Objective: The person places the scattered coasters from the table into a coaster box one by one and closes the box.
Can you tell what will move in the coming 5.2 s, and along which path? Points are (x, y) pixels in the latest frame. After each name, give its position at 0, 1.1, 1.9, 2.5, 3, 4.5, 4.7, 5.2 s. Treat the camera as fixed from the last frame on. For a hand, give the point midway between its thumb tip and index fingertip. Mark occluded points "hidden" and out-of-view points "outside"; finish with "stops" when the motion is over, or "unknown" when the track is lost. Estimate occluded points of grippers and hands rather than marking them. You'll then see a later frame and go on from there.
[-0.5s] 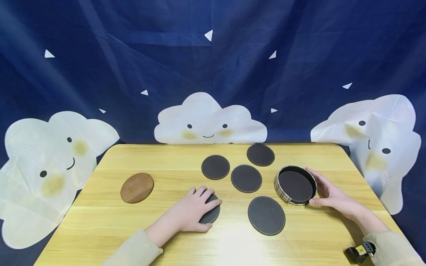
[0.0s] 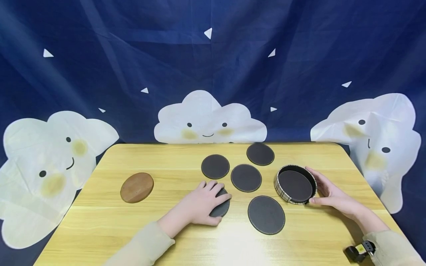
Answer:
black round coaster: (214, 202) (248, 188) (277, 182) (291, 181) (297, 183) stops
left hand: (226, 208) (260, 196) (290, 189) (304, 188) (311, 189) (312, 192) (310, 191) (301, 187)

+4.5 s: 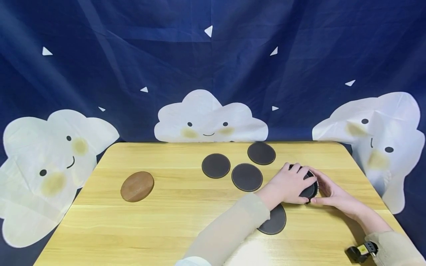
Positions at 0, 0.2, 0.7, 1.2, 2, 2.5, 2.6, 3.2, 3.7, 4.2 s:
left hand: (313, 192) (312, 191) (303, 187) (285, 181) (256, 173) (240, 172) (238, 171) (228, 167) stops

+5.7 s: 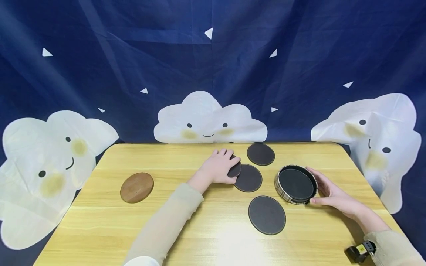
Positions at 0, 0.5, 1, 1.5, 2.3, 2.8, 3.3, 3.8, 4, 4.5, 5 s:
dark brown round coaster: (227, 166) (243, 167) (259, 170) (276, 175) (294, 182) stops
left hand: (237, 171) (253, 172) (270, 175) (286, 181) (306, 189) (311, 192) (311, 192) (311, 192) (310, 191) (305, 190) (297, 192)

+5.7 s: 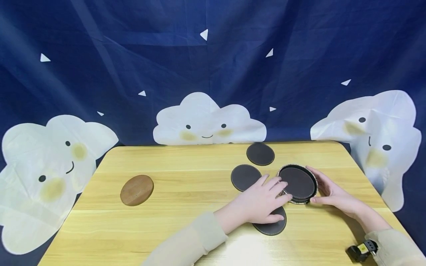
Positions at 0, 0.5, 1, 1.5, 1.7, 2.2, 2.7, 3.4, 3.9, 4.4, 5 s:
dark brown round coaster: (268, 216) (268, 216) (268, 216) (268, 216) (268, 216) (268, 215) (268, 215) (267, 214) (268, 210) (269, 205) (275, 195)
left hand: (287, 208) (280, 218) (280, 227) (282, 229) (282, 229) (282, 229) (281, 228) (281, 227) (281, 220) (282, 213) (288, 203)

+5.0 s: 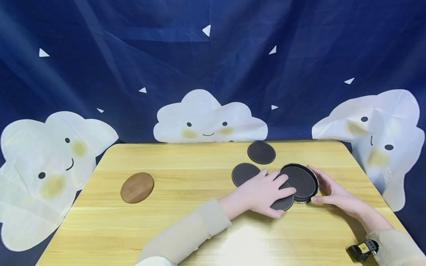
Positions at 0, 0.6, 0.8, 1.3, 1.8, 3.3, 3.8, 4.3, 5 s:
dark brown round coaster: (276, 194) (282, 183) (288, 182) (293, 180) (299, 182) stops
left hand: (289, 202) (296, 191) (302, 189) (307, 188) (312, 190) (312, 190) (307, 190) (297, 190) (277, 184)

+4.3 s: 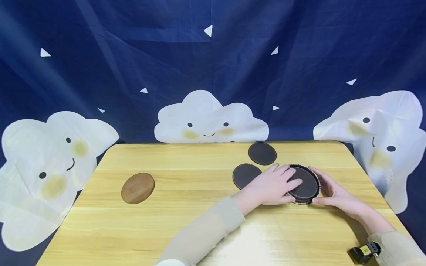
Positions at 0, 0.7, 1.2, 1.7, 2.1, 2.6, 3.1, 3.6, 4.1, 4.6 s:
dark brown round coaster: (248, 177) (248, 177) (248, 177) (248, 178) (248, 178) (249, 178) (249, 178) (250, 179) (256, 176) (269, 175)
left hand: (298, 191) (279, 185) (267, 181) (263, 183) (262, 183) (262, 183) (261, 183) (262, 185) (268, 182) (282, 180)

